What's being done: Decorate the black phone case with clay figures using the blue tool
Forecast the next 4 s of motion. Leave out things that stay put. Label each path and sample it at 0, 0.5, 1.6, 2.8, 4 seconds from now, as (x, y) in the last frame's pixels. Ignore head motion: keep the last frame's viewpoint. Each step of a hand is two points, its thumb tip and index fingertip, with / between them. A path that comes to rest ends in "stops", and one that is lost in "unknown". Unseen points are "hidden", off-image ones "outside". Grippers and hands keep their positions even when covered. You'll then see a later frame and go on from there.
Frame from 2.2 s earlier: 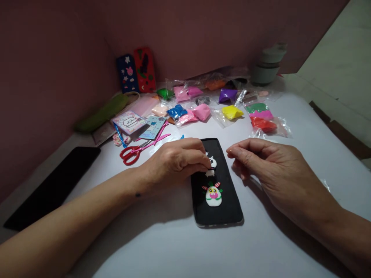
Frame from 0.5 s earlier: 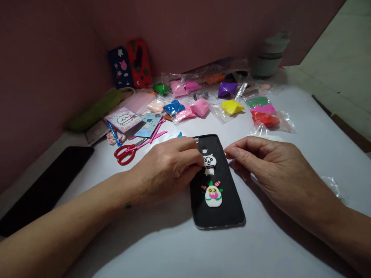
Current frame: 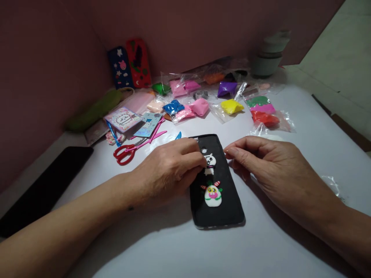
left hand: (200, 163)/(211, 169) (200, 164)/(210, 168) (202, 166)/(206, 170) (181, 153)/(181, 163) (179, 151)/(182, 160)
right hand: (226, 147)/(227, 162) (226, 148)/(227, 163) (225, 148)/(226, 163) (228, 155)/(223, 154) (228, 149)/(231, 157)

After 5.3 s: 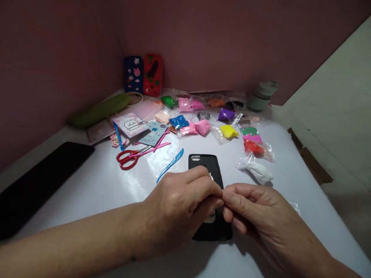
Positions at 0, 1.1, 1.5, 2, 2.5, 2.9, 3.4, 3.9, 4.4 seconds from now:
right hand: (222, 191)/(227, 222) (217, 192)/(220, 213) (219, 184)/(222, 204) (225, 187)/(221, 219) (220, 188)/(212, 191) (217, 193)/(216, 204) (217, 187)/(217, 205) (215, 188)/(215, 203) (219, 186)/(223, 199)

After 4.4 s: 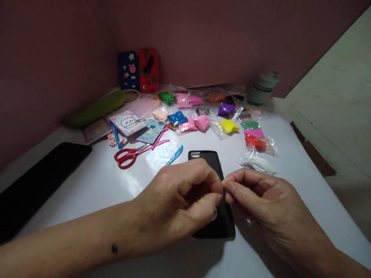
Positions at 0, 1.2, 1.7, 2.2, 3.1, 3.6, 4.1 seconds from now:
left hand: (213, 196)/(217, 205) (199, 172)/(202, 176) (201, 175)/(204, 180) (199, 173)/(203, 179) (197, 170)/(202, 175) stops
right hand: (220, 183)/(225, 196) (221, 171)/(223, 185) (223, 170)/(222, 180) (220, 176)/(220, 186) (222, 181)/(225, 181) (221, 173)/(221, 189) (215, 181)/(214, 185)

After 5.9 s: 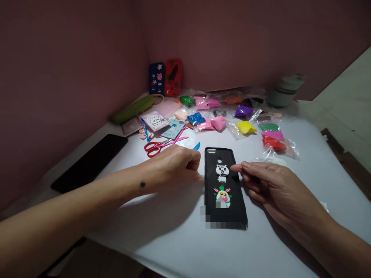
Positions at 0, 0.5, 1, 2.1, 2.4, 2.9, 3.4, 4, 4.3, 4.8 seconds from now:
blue plastic sculpting tool: (197, 147) (197, 147) (196, 155) (231, 156) (235, 165) (236, 166) (237, 169) stops
left hand: (196, 174)/(189, 176) (187, 158)/(187, 158) (181, 160)/(180, 161) (240, 175)/(246, 179) (238, 174)/(244, 179) (239, 174)/(243, 180) (238, 175)/(241, 179) stops
right hand: (239, 162)/(232, 169) (244, 158)/(237, 165) (241, 166)/(244, 170) (242, 165)/(240, 170) (242, 166)/(237, 168) (242, 165)/(237, 168) (244, 166)/(237, 167) (244, 165)/(239, 168) stops

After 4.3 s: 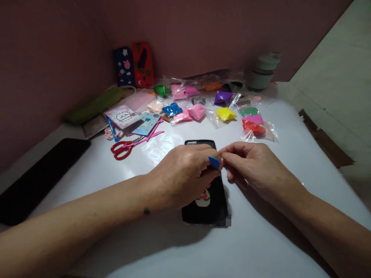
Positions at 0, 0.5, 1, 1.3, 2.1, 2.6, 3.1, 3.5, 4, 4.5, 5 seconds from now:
blue plastic sculpting tool: (214, 162) (213, 162) (212, 162) (212, 162) (211, 161) (208, 160) (208, 159) (208, 157) (201, 148) (194, 140) (194, 139)
left hand: (215, 167)/(218, 173) (214, 168)/(217, 175) (213, 168)/(218, 174) (213, 168)/(218, 174) (212, 167)/(214, 170) (210, 163)/(213, 166) (211, 164)/(214, 168) (211, 162)/(213, 167) (204, 158)/(210, 163) (195, 153)/(201, 156) (194, 154)/(201, 155)
right hand: (221, 157)/(218, 162) (222, 157)/(219, 161) (222, 157)/(218, 161) (222, 158)/(219, 162) (219, 157)/(214, 151) (224, 162)/(210, 163) (222, 162)/(209, 163) (222, 162)/(209, 163) (220, 165)/(211, 168) (216, 167)/(212, 173) (219, 167)/(218, 178)

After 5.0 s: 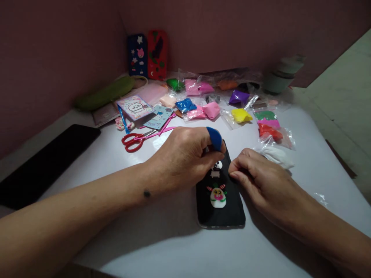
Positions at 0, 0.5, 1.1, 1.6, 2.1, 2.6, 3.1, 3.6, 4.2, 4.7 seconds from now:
blue plastic sculpting tool: (214, 138) (219, 150) (224, 155) (223, 153) (222, 152) (223, 153) (223, 155) (224, 157) stops
left hand: (215, 154)/(222, 156) (219, 166)/(227, 169) (224, 167)/(231, 170) stops

